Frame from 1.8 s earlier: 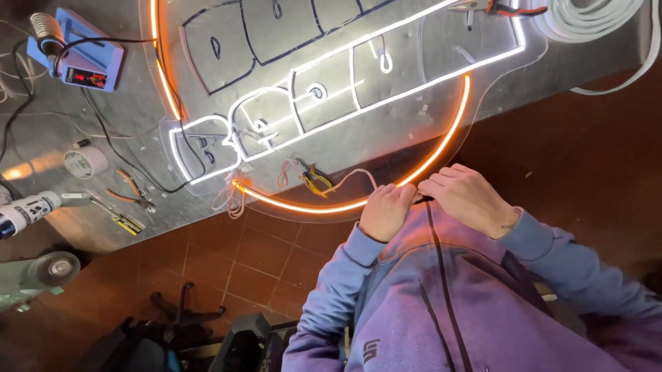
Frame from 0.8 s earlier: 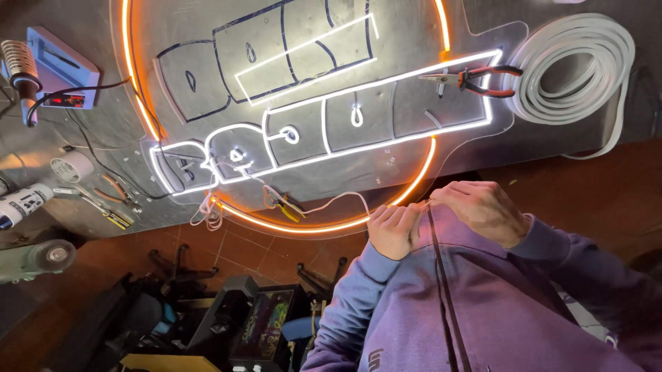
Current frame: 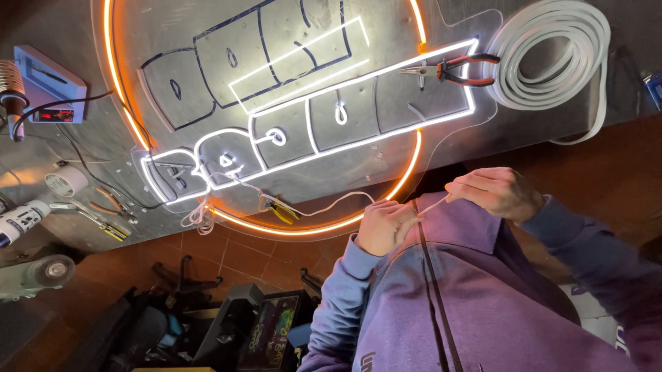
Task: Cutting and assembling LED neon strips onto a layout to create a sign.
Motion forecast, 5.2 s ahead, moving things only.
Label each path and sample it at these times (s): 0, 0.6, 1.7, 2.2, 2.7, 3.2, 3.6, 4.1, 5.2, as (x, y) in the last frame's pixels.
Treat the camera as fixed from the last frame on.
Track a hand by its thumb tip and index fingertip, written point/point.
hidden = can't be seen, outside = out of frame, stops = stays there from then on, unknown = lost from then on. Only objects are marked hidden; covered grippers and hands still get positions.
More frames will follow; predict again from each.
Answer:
yellow and black wire cutters: (278, 209) (278, 209) (278, 209) (278, 209) (278, 209) (278, 209) (278, 209) (278, 209) (274, 269)
thin clear electrical wire: (336, 200) (334, 172) (333, 169) (332, 171) (334, 171) (326, 168) (298, 201) (206, 263) (214, 248)
left hand: (419, 217)/(408, 223) (419, 154)/(421, 145) (416, 139)/(420, 136) (418, 137)/(417, 136) (419, 134)/(416, 135) (414, 144)/(415, 128) (350, 214)/(346, 208) (254, 261)/(250, 263) (271, 246)/(262, 244)
right hand: (455, 189)/(448, 194) (465, 137)/(466, 136) (459, 118)/(462, 116) (462, 120)/(467, 120) (462, 121)/(468, 121) (460, 123)/(462, 121) (403, 165)/(410, 167) (283, 195)/(278, 192) (301, 277)/(292, 258)

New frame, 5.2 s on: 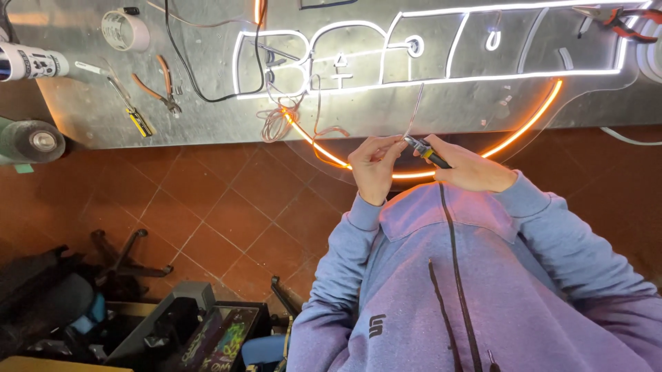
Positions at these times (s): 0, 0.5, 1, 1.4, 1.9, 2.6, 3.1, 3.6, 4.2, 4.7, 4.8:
yellow and black wire cutters: (425, 152) (430, 149) (449, 153) (477, 144) (571, 126) (545, 137) (525, 150) (572, 134) (574, 135) stops
thin clear electrical wire: (336, 130) (338, 127) (389, 139) (401, 125) (448, 114) (446, 121) (432, 123) (456, 116) (447, 122) stops
left hand: (407, 142)/(400, 136) (415, 145)/(409, 138) (438, 136)/(446, 141) (450, 123)/(454, 130) (522, 141)/(504, 146) (505, 148)/(506, 145) (504, 144)/(493, 152) (523, 137)/(514, 146) (531, 140)/(507, 153) (538, 138)/(514, 151) (538, 139)/(512, 152)
right hand: (435, 179)/(427, 160) (445, 172)/(423, 139) (435, 167)/(450, 163) (474, 159)/(476, 141) (538, 133)/(548, 132) (547, 140)/(542, 127) (530, 161)/(534, 135) (561, 134)/(564, 130) (560, 130)/(563, 134) stops

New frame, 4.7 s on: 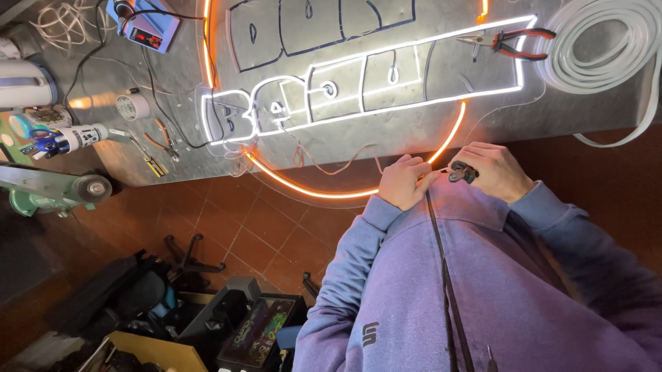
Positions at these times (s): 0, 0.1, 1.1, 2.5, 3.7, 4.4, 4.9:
yellow and black wire cutters: (462, 173) (462, 174) (482, 160) (530, 101) (442, 157) (411, 150) (425, 142)
thin clear electrical wire: (352, 160) (351, 160) (367, 150) (364, 151) (353, 164) (339, 166) (329, 179)
left hand: (438, 171)/(422, 181) (439, 171)/(423, 181) (445, 159)/(435, 172) (434, 160)/(442, 143) (419, 164)/(420, 135) (387, 156)/(387, 143) (384, 158)/(380, 159)
right hand: (461, 162)/(459, 168) (460, 163)/(457, 169) (479, 154)/(471, 158) (537, 101)/(535, 92) (437, 158)/(430, 156) (399, 153)/(400, 150) (416, 143)/(416, 140)

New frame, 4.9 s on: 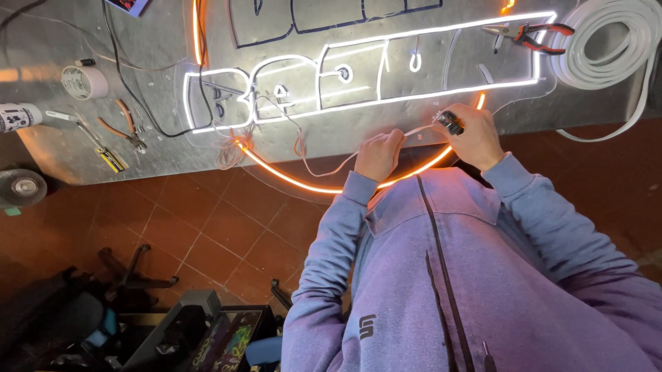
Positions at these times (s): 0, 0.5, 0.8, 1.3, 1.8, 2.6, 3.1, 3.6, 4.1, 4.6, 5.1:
yellow and black wire cutters: (449, 123) (420, 141) (422, 146) (429, 152) (439, 160) (447, 161) (454, 127) (449, 103) stops
thin clear electrical wire: (341, 165) (340, 168) (336, 167) (339, 184) (333, 201) (328, 201) (317, 167) (316, 154) stops
left hand: (402, 141)/(397, 143) (399, 145)/(401, 137) (404, 152)/(404, 146) (413, 159)/(411, 158) (409, 161)/(403, 167) (411, 161)/(402, 166) (378, 130)/(372, 135) (373, 110)/(376, 104) (373, 107)/(375, 100) (376, 106)/(381, 94) (379, 103)/(379, 102)
right hand: (438, 125)/(439, 121) (436, 140)/(417, 131) (439, 146)/(426, 141) (443, 150)/(436, 146) (437, 140)/(440, 145) (442, 139)/(443, 141) (454, 108)/(453, 108) (455, 100)/(449, 89) (457, 103)/(449, 91) (452, 104)/(447, 89) (447, 103)/(448, 90)

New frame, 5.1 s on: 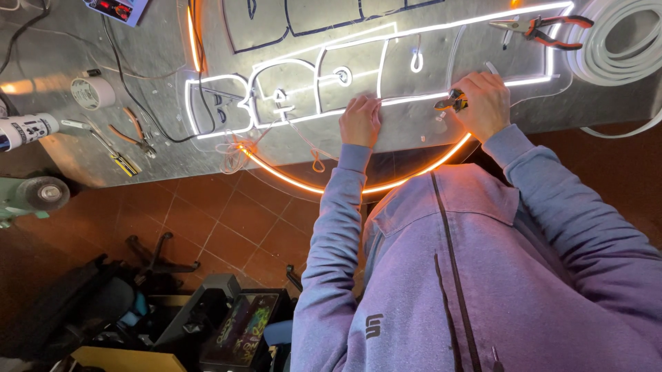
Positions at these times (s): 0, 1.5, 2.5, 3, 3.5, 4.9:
yellow and black wire cutters: (452, 101) (436, 147) (407, 154) (411, 156) (413, 160) (484, 114)
thin clear electrical wire: (317, 158) (327, 172) (330, 172) stops
left hand: (379, 104)/(379, 103) (382, 137)/(381, 136) (396, 155)/(391, 150) (399, 157)/(391, 149) (402, 157)/(406, 151) (417, 154)/(416, 156)
right hand: (452, 103)/(453, 90) (435, 157)/(439, 146) (411, 165)/(416, 150) (407, 169)/(420, 156) (414, 169)/(416, 150) (459, 120)/(466, 110)

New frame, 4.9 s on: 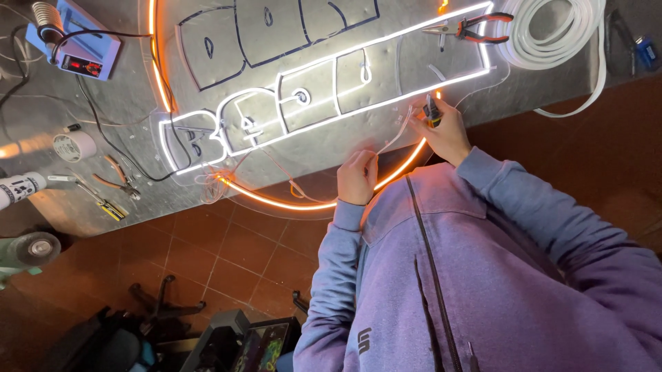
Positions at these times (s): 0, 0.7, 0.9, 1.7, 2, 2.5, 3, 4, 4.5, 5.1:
yellow and black wire cutters: (431, 112) (423, 113) (423, 112) (399, 135) (438, 89) (468, 24) (435, 23) (432, 24) (438, 20) (430, 24)
thin clear electrical wire: (301, 192) (295, 188) (295, 188) (312, 172) (323, 147) (300, 103) (314, 85) (318, 84) stops
left hand: (376, 158)/(377, 160) (348, 132)/(349, 133) (346, 118)/(346, 118) (395, 143)/(374, 93) (392, 111)/(388, 108) (386, 47)/(384, 43) (376, 50)/(378, 40) (385, 46)/(385, 39) stops
right hand: (411, 121)/(415, 111) (408, 123)/(409, 116) (411, 123)/(411, 114) (397, 140)/(390, 129) (430, 90)/(424, 87) (461, 26)/(456, 18) (435, 28)/(434, 18) (428, 30)/(429, 17) (435, 27)/(436, 15) (428, 26)/(432, 15)

